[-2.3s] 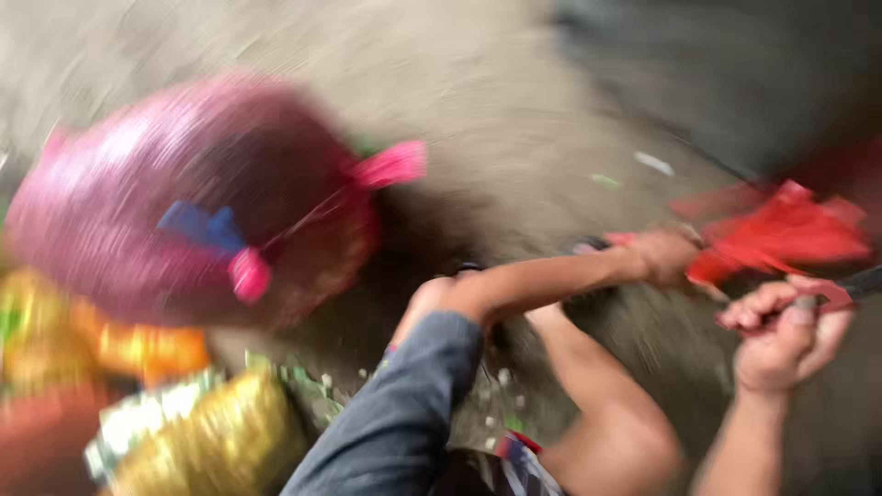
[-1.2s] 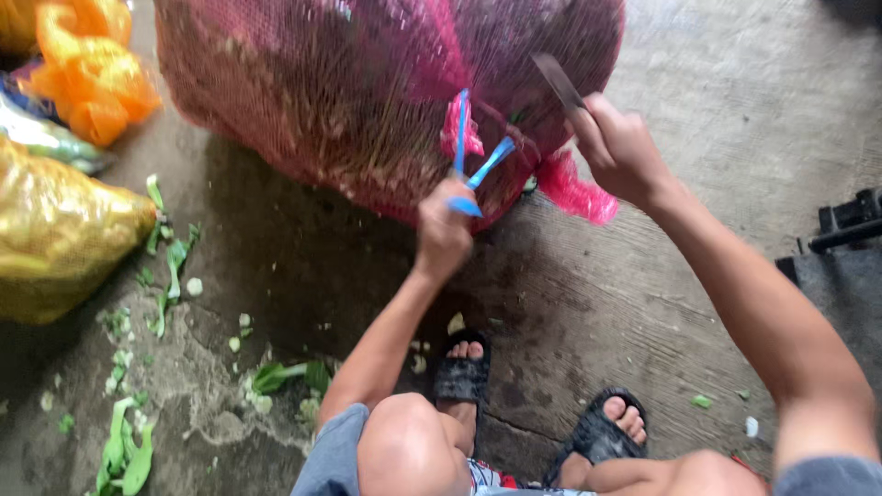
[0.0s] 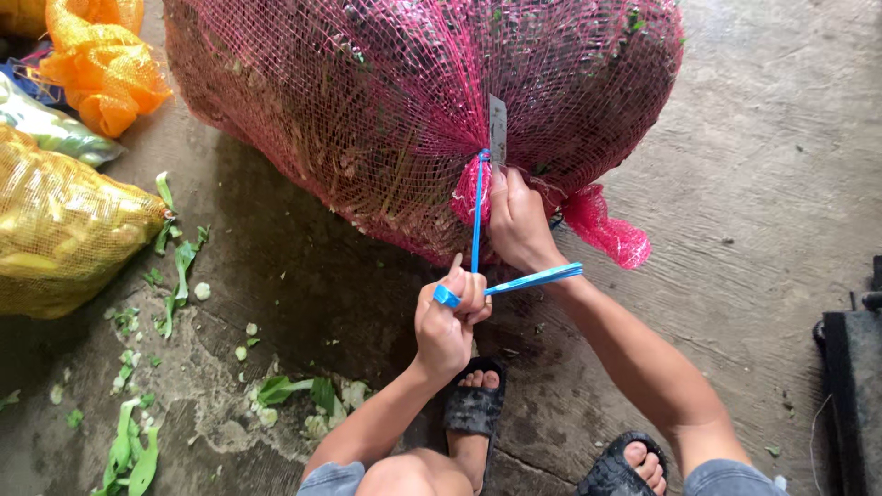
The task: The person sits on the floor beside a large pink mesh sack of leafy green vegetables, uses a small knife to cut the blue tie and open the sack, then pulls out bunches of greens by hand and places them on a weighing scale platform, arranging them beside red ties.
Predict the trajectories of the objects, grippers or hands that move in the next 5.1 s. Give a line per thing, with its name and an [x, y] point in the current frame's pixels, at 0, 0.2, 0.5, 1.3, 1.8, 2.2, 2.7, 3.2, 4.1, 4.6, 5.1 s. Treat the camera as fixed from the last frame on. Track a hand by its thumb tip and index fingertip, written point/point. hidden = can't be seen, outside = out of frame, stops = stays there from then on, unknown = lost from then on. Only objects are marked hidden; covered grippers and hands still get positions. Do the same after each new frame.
pink mesh sack of greens: [420, 110] [420, 110] [420, 110] [420, 110] [398, 100] [389, 107] [391, 107] [400, 115] [384, 111] [376, 122] [397, 178]
small red-handled knife: [498, 152] [494, 155] [491, 152] [535, 177] [598, 154] [632, 253] [546, 226] [570, 234] [611, 249] [636, 273] [628, 229]
long blue plastic tie: [475, 282] [462, 278] [453, 280] [341, 225] [526, 272] stops
left hand: [452, 272]/[451, 313] [441, 273]/[441, 311] [430, 278]/[430, 314] [302, 272]/[277, 230] [532, 241]/[534, 193] [511, 233]/[501, 223] [491, 243]/[494, 231] [486, 268]/[488, 261] [569, 297]/[558, 272] [565, 246]/[559, 255] [595, 254]/[587, 246]
right hand: [497, 172]/[490, 182] [492, 184]/[480, 194] [490, 182]/[472, 190] [523, 182]/[536, 152] [582, 200]/[577, 208] [623, 250]/[628, 247] [558, 247]/[559, 234] [537, 255]/[536, 246] [573, 254]/[573, 260] [615, 260]/[618, 260] [601, 241]/[594, 230]

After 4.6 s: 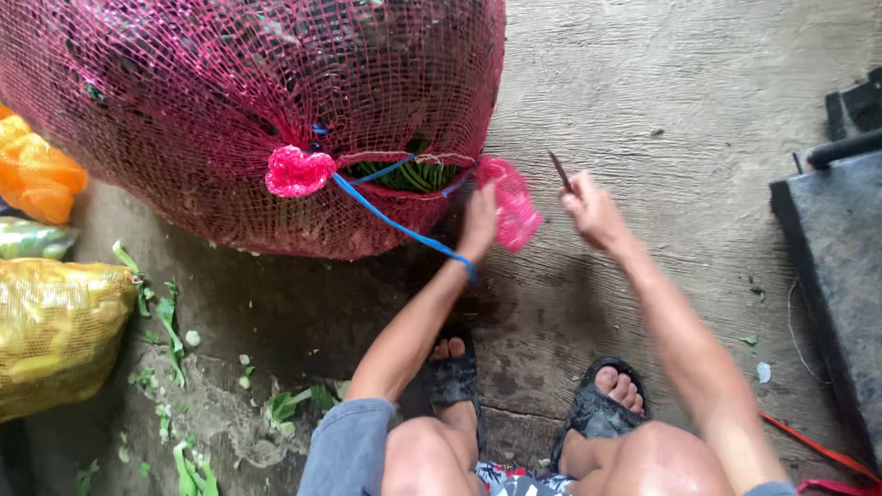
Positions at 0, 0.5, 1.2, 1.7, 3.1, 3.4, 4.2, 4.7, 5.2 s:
pink mesh sack of greens: [262, 110] [305, 156] [330, 169] [333, 154] [193, 95] [202, 112] [158, 128] [145, 124] [114, 117]
small red-handled knife: [566, 183] [544, 137] [547, 136] hidden [438, 25] [370, 109] [290, 120] [296, 57] [334, 33]
long blue plastic tie: [402, 227] [402, 227] [402, 227] [402, 227] [402, 227] [402, 227] [425, 200] [402, 178] [379, 162]
short blue tie piece: hidden [493, 192] [522, 162] [558, 97] [571, 99] stops
left hand: [497, 174]/[498, 185] [533, 171]/[524, 165] [540, 177]/[532, 180] [537, 195]/[538, 201] [279, 102]/[279, 117] [309, 187]/[320, 203] [302, 201]/[297, 204] [296, 186]/[284, 190] [375, 152]/[340, 137]
right hand: [540, 176]/[546, 174] [521, 161]/[511, 150] [517, 154]/[517, 142] [562, 124]/[576, 114] [433, 74]/[451, 71] [393, 135]/[398, 135] [305, 160]/[321, 148] [315, 146]/[329, 129] [320, 99]/[343, 103]

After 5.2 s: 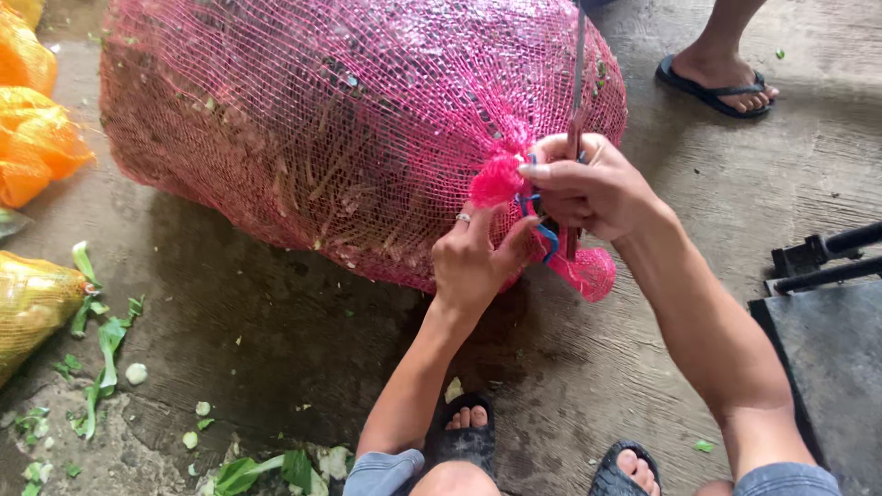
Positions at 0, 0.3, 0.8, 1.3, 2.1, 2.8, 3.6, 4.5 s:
pink mesh sack of greens: [358, 138] [360, 131] [375, 153] [375, 148] [382, 160] [385, 195] [376, 206] [394, 201]
small red-handled knife: [575, 138] [652, 166] [631, 127] [763, 176] [721, 221] [700, 243] [559, 297] [578, 308]
long blue plastic tie: [537, 227] [497, 262] [420, 295] [415, 318] [443, 377] [464, 423] stops
left hand: [533, 220]/[501, 203] [491, 257]/[478, 266] [420, 316]/[410, 325] [400, 333]/[398, 308] [545, 339]/[545, 308] [492, 331]/[493, 319] [498, 341]/[505, 325] [504, 383]/[523, 362]
right hand: [539, 173]/[550, 179] [638, 136]/[631, 162] [629, 105]/[620, 96] [683, 183]/[721, 164] [587, 238]/[592, 244] [656, 229]/[680, 228] [546, 319]/[543, 315] [556, 319]/[552, 307]

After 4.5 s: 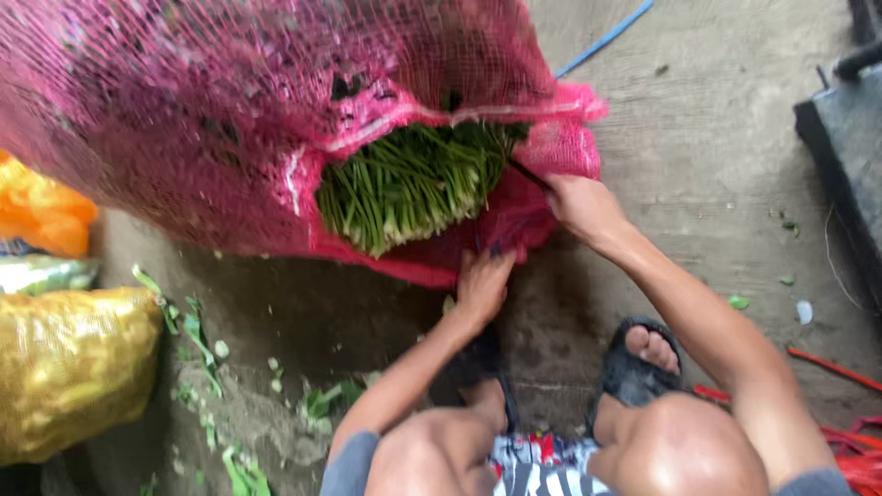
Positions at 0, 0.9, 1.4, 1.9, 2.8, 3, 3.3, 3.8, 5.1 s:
pink mesh sack of greens: [289, 131] [425, 152] [347, 132] [601, 181] stops
small red-handled knife: [537, 179] hidden hidden hidden hidden outside stops
black platform weighing scale: [848, 193] [848, 193] [848, 193] [848, 193] outside outside [873, 182] [871, 192] outside
bundle of red plastic ties: [854, 462] [854, 462] outside outside stops
left hand: [508, 270]/[523, 243] [556, 301]/[549, 262] [600, 279]/[602, 237] outside outside outside outside [749, 149]/[682, 136] [733, 195]/[711, 240]
right hand: [541, 188]/[536, 173] [800, 445]/[831, 437] outside outside [820, 367]/[806, 376] [757, 373]/[756, 356] unknown

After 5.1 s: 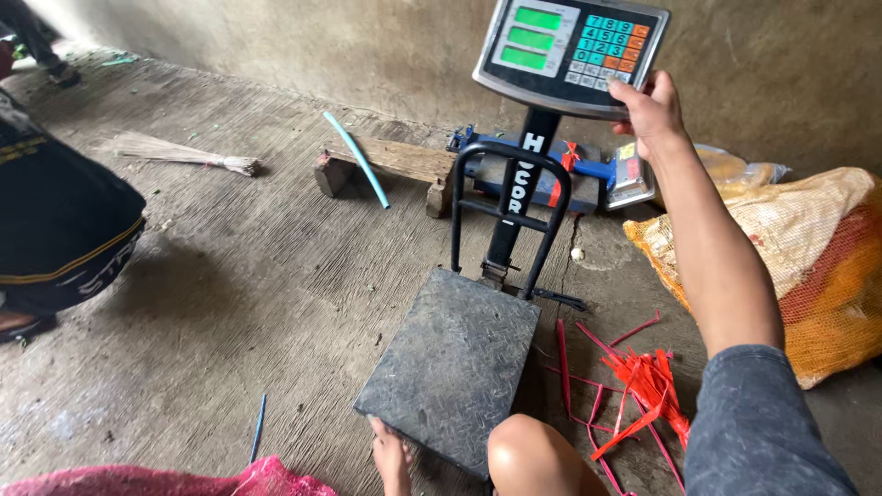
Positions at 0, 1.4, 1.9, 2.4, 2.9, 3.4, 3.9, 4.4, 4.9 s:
left hand: [369, 409]/[400, 431] [406, 414]/[403, 413] [476, 422]/[435, 405] stops
right hand: [615, 81]/[634, 79] [483, 385]/[496, 396] [568, 149]/[583, 127] unknown

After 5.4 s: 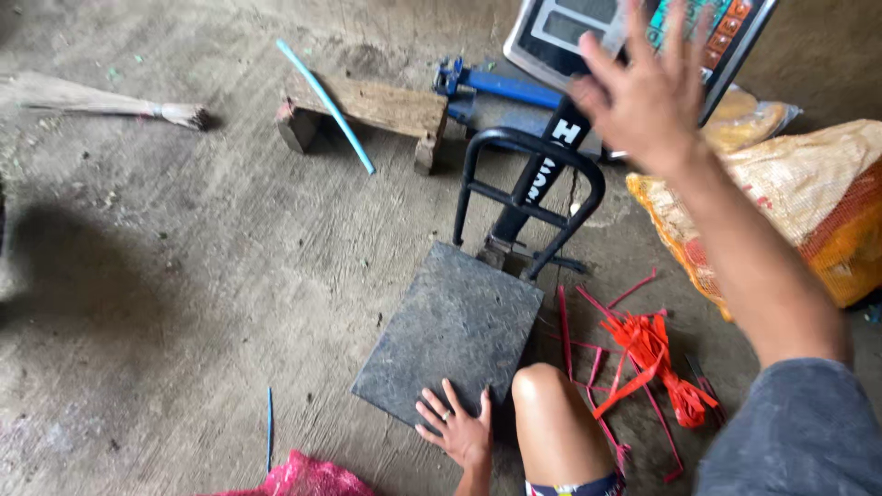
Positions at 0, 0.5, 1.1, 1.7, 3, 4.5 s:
red plastic tie strip: [624, 394] [624, 394] [624, 394] [626, 412] [491, 422] [442, 395]
red plastic tie strip: hidden hidden hidden hidden [491, 389] [590, 374]
left hand: [484, 388]/[440, 375] [484, 386]/[438, 373] [479, 386]/[435, 374] [457, 432]/[441, 423] [482, 444]/[482, 436] [427, 443]/[430, 434]

